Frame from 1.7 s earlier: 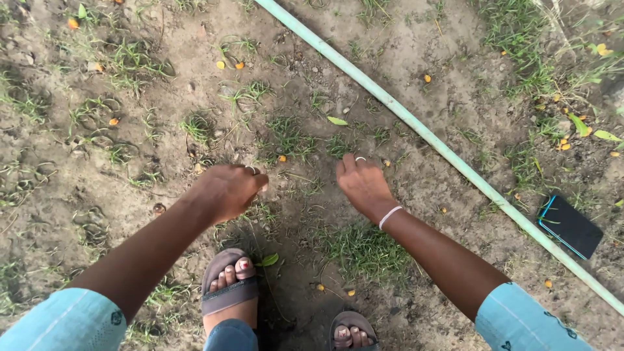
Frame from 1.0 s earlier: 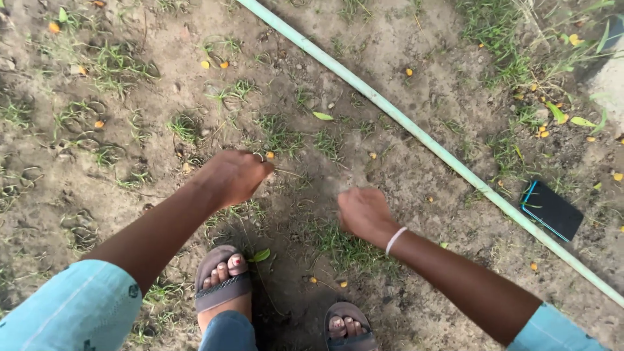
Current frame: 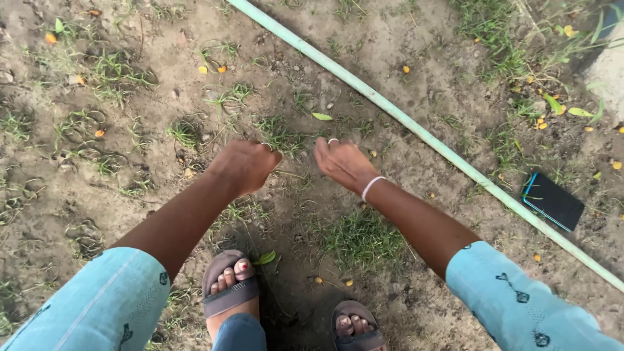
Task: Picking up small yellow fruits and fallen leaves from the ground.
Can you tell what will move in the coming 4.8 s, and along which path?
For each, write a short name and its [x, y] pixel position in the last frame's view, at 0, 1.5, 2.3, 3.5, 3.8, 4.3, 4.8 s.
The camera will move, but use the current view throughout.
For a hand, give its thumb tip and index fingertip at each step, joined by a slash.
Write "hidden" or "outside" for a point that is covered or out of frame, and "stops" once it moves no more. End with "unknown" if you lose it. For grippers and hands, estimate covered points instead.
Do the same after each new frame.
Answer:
dark green grass tuft: [323, 146] [310, 147] [316, 150] [324, 178] hidden hidden hidden
left hand: [258, 164]/[263, 167] [241, 174]/[249, 170] [253, 172]/[258, 171] [250, 175]/[257, 172] [246, 174]/[250, 172] [248, 175]/[254, 173] [257, 174]/[265, 171]
right hand: [335, 153]/[329, 147] [322, 150]/[316, 146] [325, 160]/[316, 145] [335, 181]/[326, 175] [347, 156]/[335, 148] [341, 157]/[332, 152] [324, 203]/[329, 200]

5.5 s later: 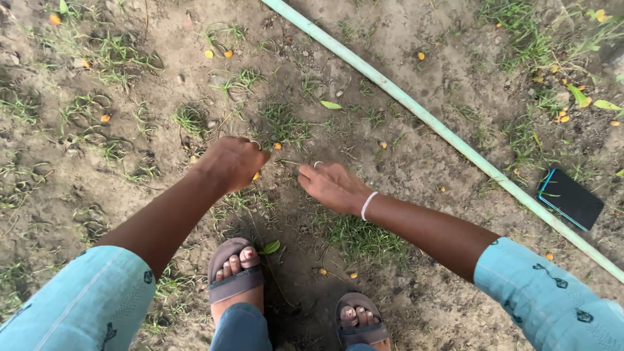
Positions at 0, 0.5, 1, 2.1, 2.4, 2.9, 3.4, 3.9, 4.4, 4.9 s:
left hand: [249, 165]/[253, 162] [253, 161]/[256, 160] [243, 170]/[249, 166] [287, 162]/[293, 158] [280, 159]/[286, 159] [292, 157]/[296, 156] [282, 157]/[291, 153] [289, 154]/[292, 154] [284, 158]/[291, 158] [255, 163]/[261, 160]
right hand: [312, 183]/[310, 181] [330, 194]/[340, 194] [320, 174]/[317, 174] [397, 158]/[384, 150] [388, 157]/[383, 153] [367, 205]/[373, 208] [404, 145]/[406, 145] [405, 150]/[403, 149] [383, 160]/[388, 167] [403, 115]/[405, 112]

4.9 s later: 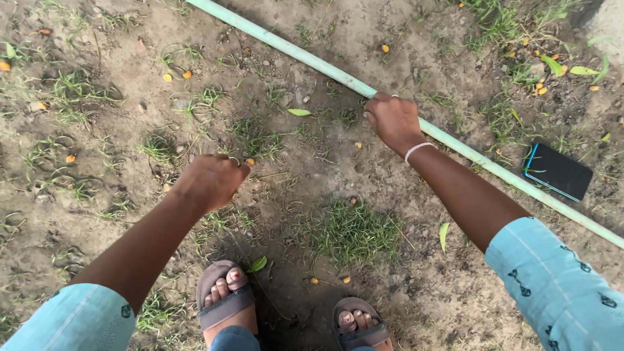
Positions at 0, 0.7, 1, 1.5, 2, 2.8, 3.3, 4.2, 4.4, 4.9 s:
left hand: [223, 183]/[229, 179] [218, 177]/[225, 175] [197, 188]/[207, 183] [156, 226]/[158, 231] [149, 233]/[150, 237] [154, 159]/[154, 156] [193, 117]/[169, 86] [188, 113]/[189, 112] [194, 112]/[196, 112] [180, 104]/[183, 103]
right hand: [368, 116]/[370, 112] [357, 154]/[353, 161] [306, 146]/[310, 154] [291, 117]/[286, 118] [298, 146]/[286, 144] [297, 212]/[264, 206] [262, 212]/[266, 152] [269, 207]/[272, 163] [270, 206]/[272, 163] [273, 208]/[277, 167]

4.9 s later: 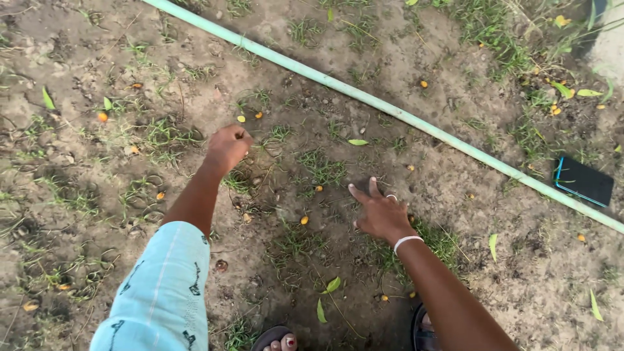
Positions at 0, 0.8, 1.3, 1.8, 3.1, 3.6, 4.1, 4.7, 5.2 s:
left hand: [249, 141]/[250, 140] [256, 148]/[254, 152] [261, 151]/[255, 150] [268, 149]/[264, 148] [276, 148]/[272, 150] [276, 143]/[270, 138] [281, 135]/[273, 136] [261, 135]/[258, 139] [279, 144]/[261, 136]

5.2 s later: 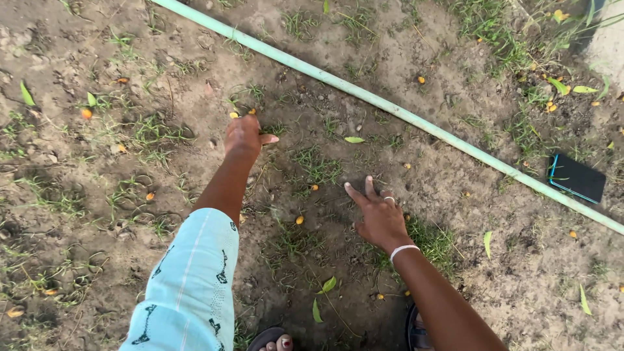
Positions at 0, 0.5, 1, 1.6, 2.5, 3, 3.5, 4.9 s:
small grass tuft: [274, 130] [270, 133] [269, 132] [273, 128] [246, 149] [406, 237] hidden hidden
left hand: [274, 140]/[255, 131] [270, 132]/[267, 134] [264, 131]/[264, 134] [282, 132]/[270, 122] [249, 140]/[249, 146] [408, 232]/[399, 229] [306, 185]/[307, 183] [198, 185]/[204, 180]
right hand: [358, 227]/[347, 185] [359, 227]/[345, 186] [358, 229]/[347, 188] [358, 228]/[346, 186] [361, 235]/[352, 193] [428, 205]/[428, 186] [380, 222]/[373, 211] [300, 191]/[300, 191]

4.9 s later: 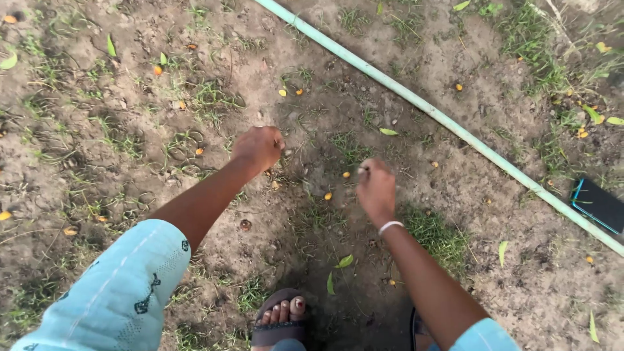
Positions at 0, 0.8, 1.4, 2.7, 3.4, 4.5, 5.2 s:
left hand: [277, 150]/[281, 147] [270, 139]/[274, 121] [280, 146]/[280, 131] [341, 164]/[335, 145] [329, 145]/[323, 149] [319, 145]/[318, 150] [323, 147]/[321, 151]
right hand: [362, 170]/[362, 170] [387, 172]/[388, 167] [377, 165]/[376, 162] [432, 206]/[439, 198] [390, 180]/[391, 179] [364, 179]/[362, 176] [359, 159]/[361, 150]

